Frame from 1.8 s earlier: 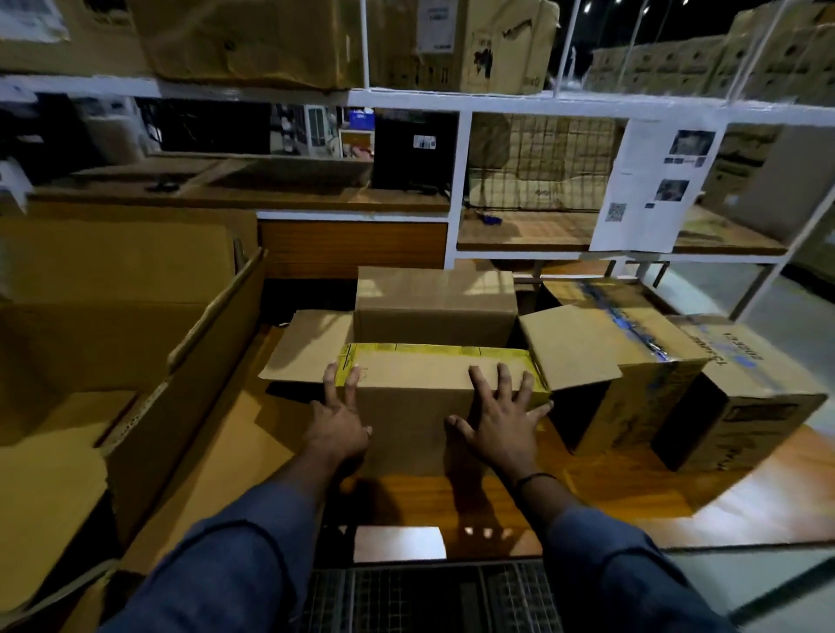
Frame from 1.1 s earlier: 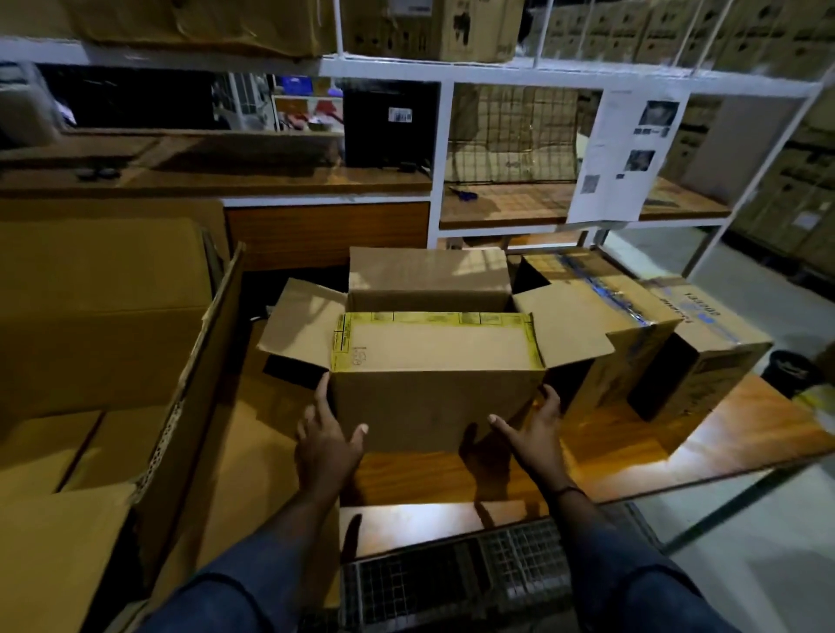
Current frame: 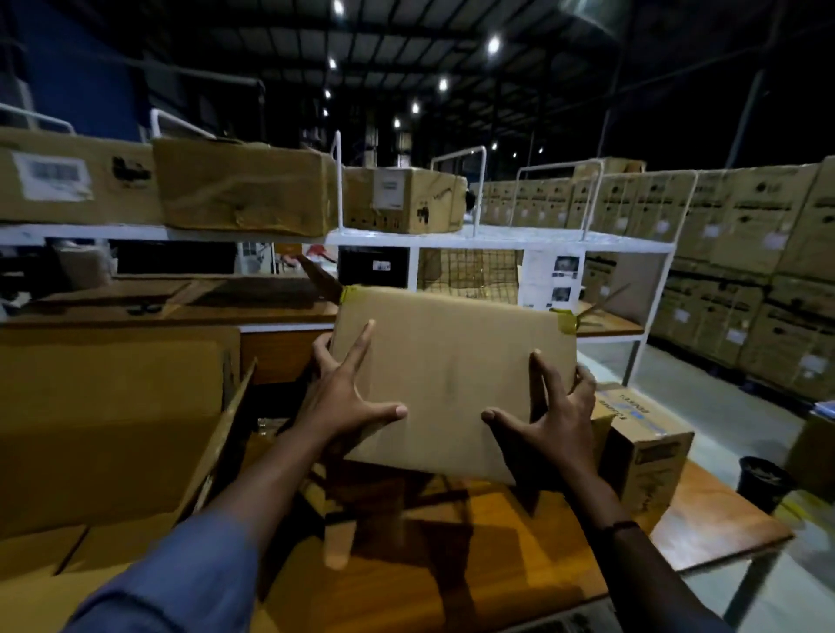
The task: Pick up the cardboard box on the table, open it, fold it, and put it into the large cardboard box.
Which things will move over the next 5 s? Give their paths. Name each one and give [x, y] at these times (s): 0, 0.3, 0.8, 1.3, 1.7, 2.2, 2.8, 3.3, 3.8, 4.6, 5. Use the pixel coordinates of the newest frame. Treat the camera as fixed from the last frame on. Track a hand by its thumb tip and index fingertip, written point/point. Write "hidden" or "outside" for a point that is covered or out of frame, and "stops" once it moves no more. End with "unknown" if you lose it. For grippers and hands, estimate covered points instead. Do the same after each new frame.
plain cardboard box with yellow tape: [450, 385] [412, 293] [192, 279] [44, 307] [9, 363] [71, 474] [87, 492] [69, 496] [66, 508] [87, 508] [90, 505]
left hand: [406, 412]/[372, 319] [344, 325]/[301, 203] outside outside outside outside outside outside outside outside outside
right hand: [488, 414]/[536, 353] [445, 339]/[513, 268] [164, 340]/[248, 249] outside/[78, 267] outside/[22, 324] [63, 540]/[115, 461] [49, 495]/[116, 421] outside/[49, 532] outside/[61, 549] outside/[103, 500] outside/[131, 479]

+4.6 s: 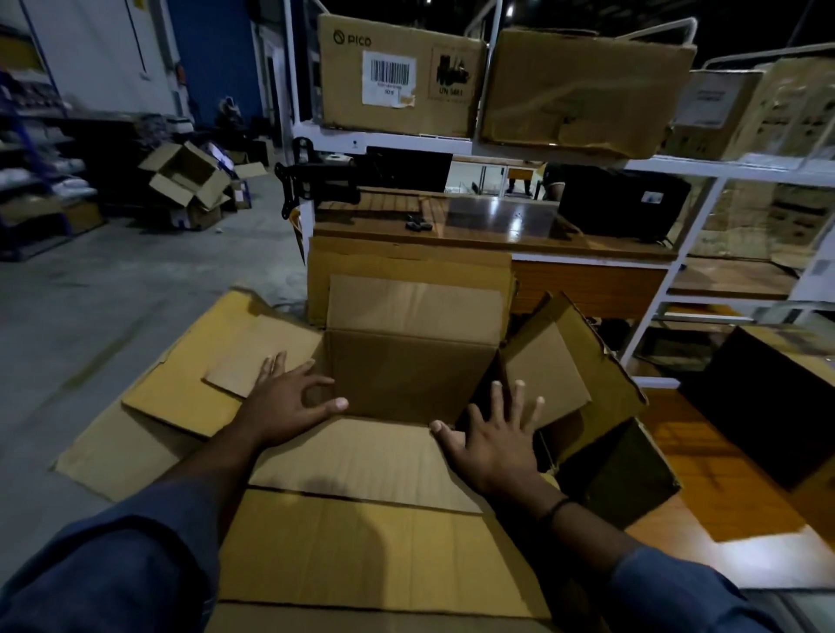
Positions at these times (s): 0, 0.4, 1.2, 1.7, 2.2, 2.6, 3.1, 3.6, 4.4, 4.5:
plain cardboard box with yellow tape: [398, 405] [400, 403] [398, 402] [401, 397] [401, 399] [395, 396] [518, 353] stops
left hand: [345, 399]/[333, 383] [346, 398]/[330, 380] [390, 405]/[370, 431] [378, 411]/[352, 433] [347, 404]/[302, 408] [416, 423]/[381, 410] [720, 438]/[692, 400] outside/[819, 485] [785, 449]/[770, 434] [779, 447]/[766, 431]
right hand: [436, 421]/[471, 410] [439, 420]/[490, 395] [405, 412]/[427, 453] [421, 414]/[444, 442] [480, 426]/[515, 403] [485, 461]/[498, 429] [718, 451]/[729, 414] outside outside outside

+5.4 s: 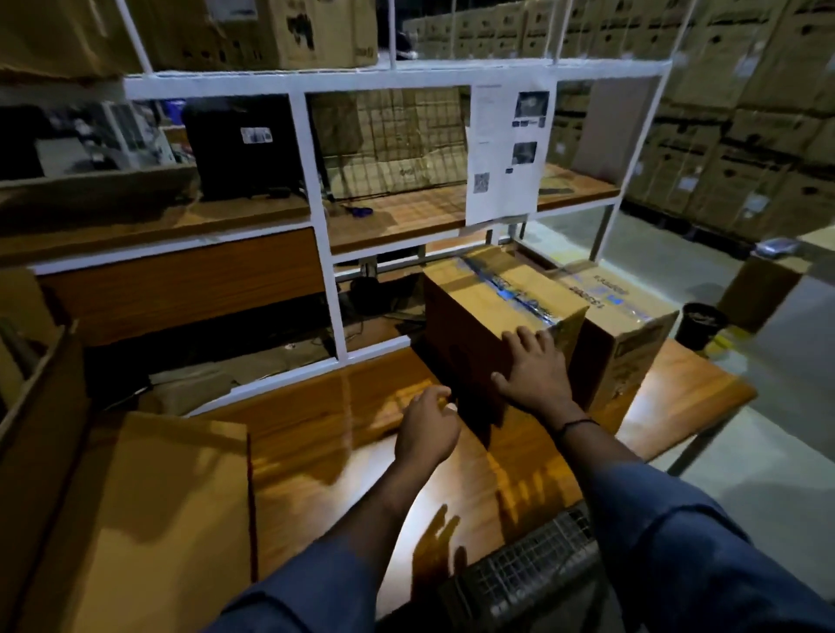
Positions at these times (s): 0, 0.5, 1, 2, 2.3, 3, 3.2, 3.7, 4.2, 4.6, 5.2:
Dabur Amla cardboard box: [500, 326] [453, 327] [424, 373] [411, 384] [406, 387] [427, 394] stops
left hand: [450, 404]/[449, 388] [427, 355]/[399, 361] [391, 352]/[406, 383] [352, 400]/[366, 406] [376, 382]/[360, 374] [412, 393]/[402, 368] [412, 395]/[400, 369] [411, 395]/[399, 370] [414, 398]/[404, 370] [405, 412]/[395, 355] [401, 451]/[412, 424]
right hand: [492, 373]/[507, 334] [481, 343]/[505, 309] [429, 397]/[433, 377] [360, 412]/[373, 393] [393, 396]/[415, 368] [487, 355]/[476, 368] [545, 374]/[536, 370] [489, 423]/[470, 411] [440, 391]/[440, 363] [433, 386]/[446, 357] [424, 471]/[421, 448]

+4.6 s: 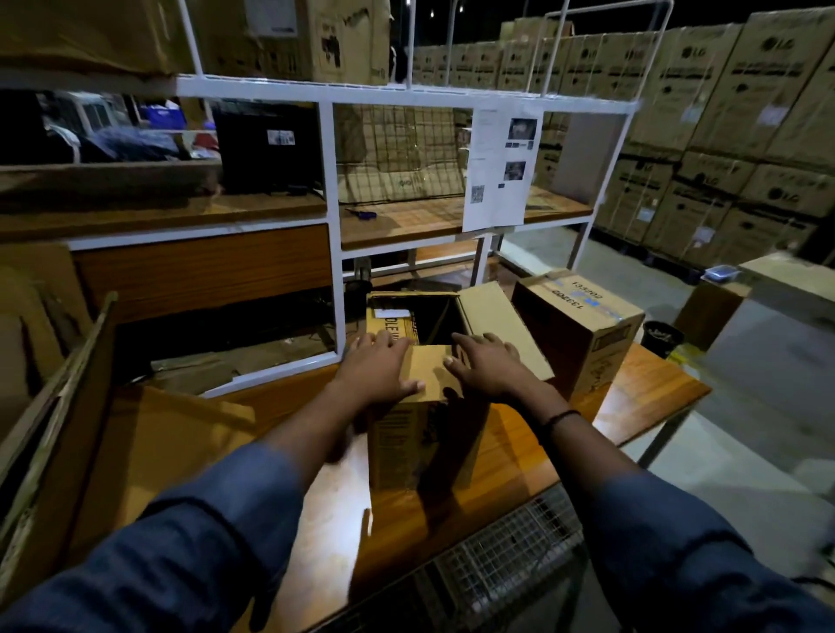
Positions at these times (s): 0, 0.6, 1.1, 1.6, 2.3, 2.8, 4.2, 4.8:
Dabur Amla cardboard box: [427, 385] [430, 381] [430, 376] [430, 371] [415, 371] [409, 366] [424, 364] [411, 364]
left hand: [421, 382]/[410, 334] [418, 416]/[426, 395] [415, 407]/[423, 390] [400, 384]/[418, 357] [400, 403]/[399, 378] [401, 405]/[395, 377] [339, 384]/[360, 371] [388, 434]/[390, 408]
right hand: [446, 360]/[454, 338] [440, 433]/[434, 415] [414, 423]/[430, 407] [391, 406]/[433, 353] [434, 426]/[450, 394] [415, 411]/[417, 381] [376, 431]/[379, 380] [459, 332]/[524, 298]

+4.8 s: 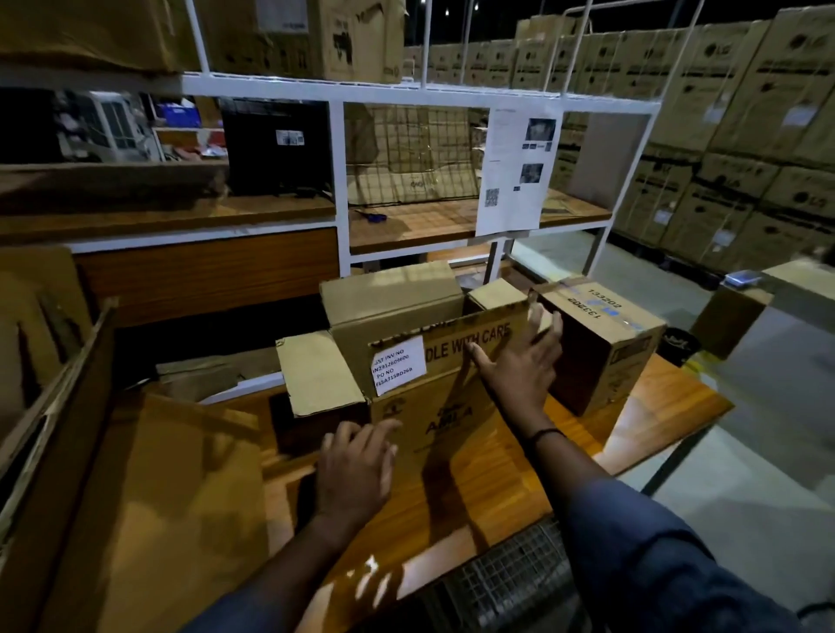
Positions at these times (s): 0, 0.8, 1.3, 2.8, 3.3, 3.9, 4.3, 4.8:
Dabur Amla cardboard box: [420, 378] [408, 380] [403, 402] hidden hidden outside outside outside
left hand: [394, 452]/[397, 425] [394, 440]/[365, 370] [407, 451]/[374, 357] unknown
right hand: [471, 345]/[540, 310] [438, 412]/[495, 342] [433, 447]/[477, 369] outside outside outside outside outside

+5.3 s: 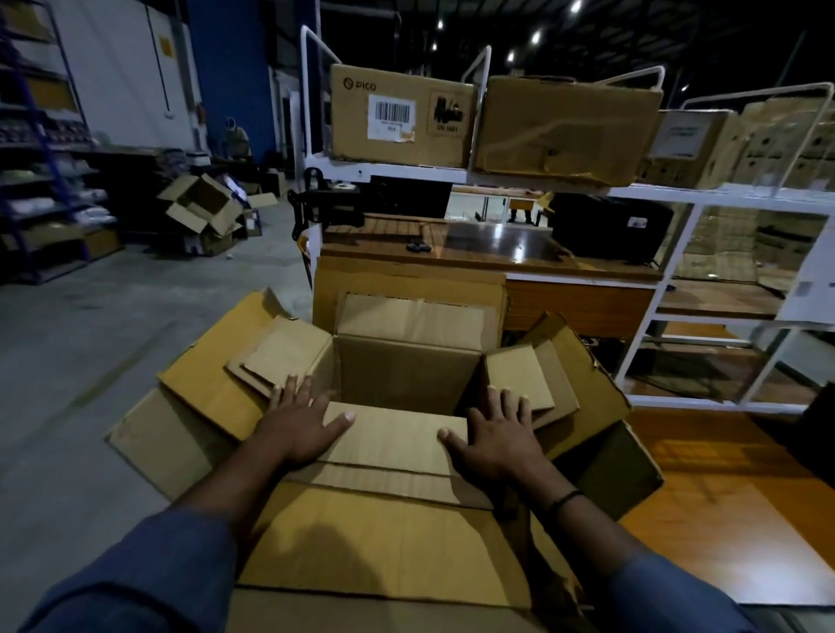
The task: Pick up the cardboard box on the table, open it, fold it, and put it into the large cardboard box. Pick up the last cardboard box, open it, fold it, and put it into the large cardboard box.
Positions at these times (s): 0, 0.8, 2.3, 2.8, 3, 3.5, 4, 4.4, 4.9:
Dabur Amla cardboard box: [398, 392] [407, 390] [399, 390] [370, 369] [370, 369] [370, 369] hidden hidden hidden
left hand: [351, 410]/[332, 386] [383, 427]/[390, 418] [395, 416]/[354, 407] [501, 403]/[476, 393] [629, 375]/[601, 367] outside/[819, 492] [814, 508]/[780, 508] [822, 488]/[797, 489] outside
right hand: [441, 426]/[468, 414] [387, 444]/[405, 425] [420, 456]/[451, 411] [518, 466]/[513, 426] [618, 443]/[613, 403] outside outside outside outside

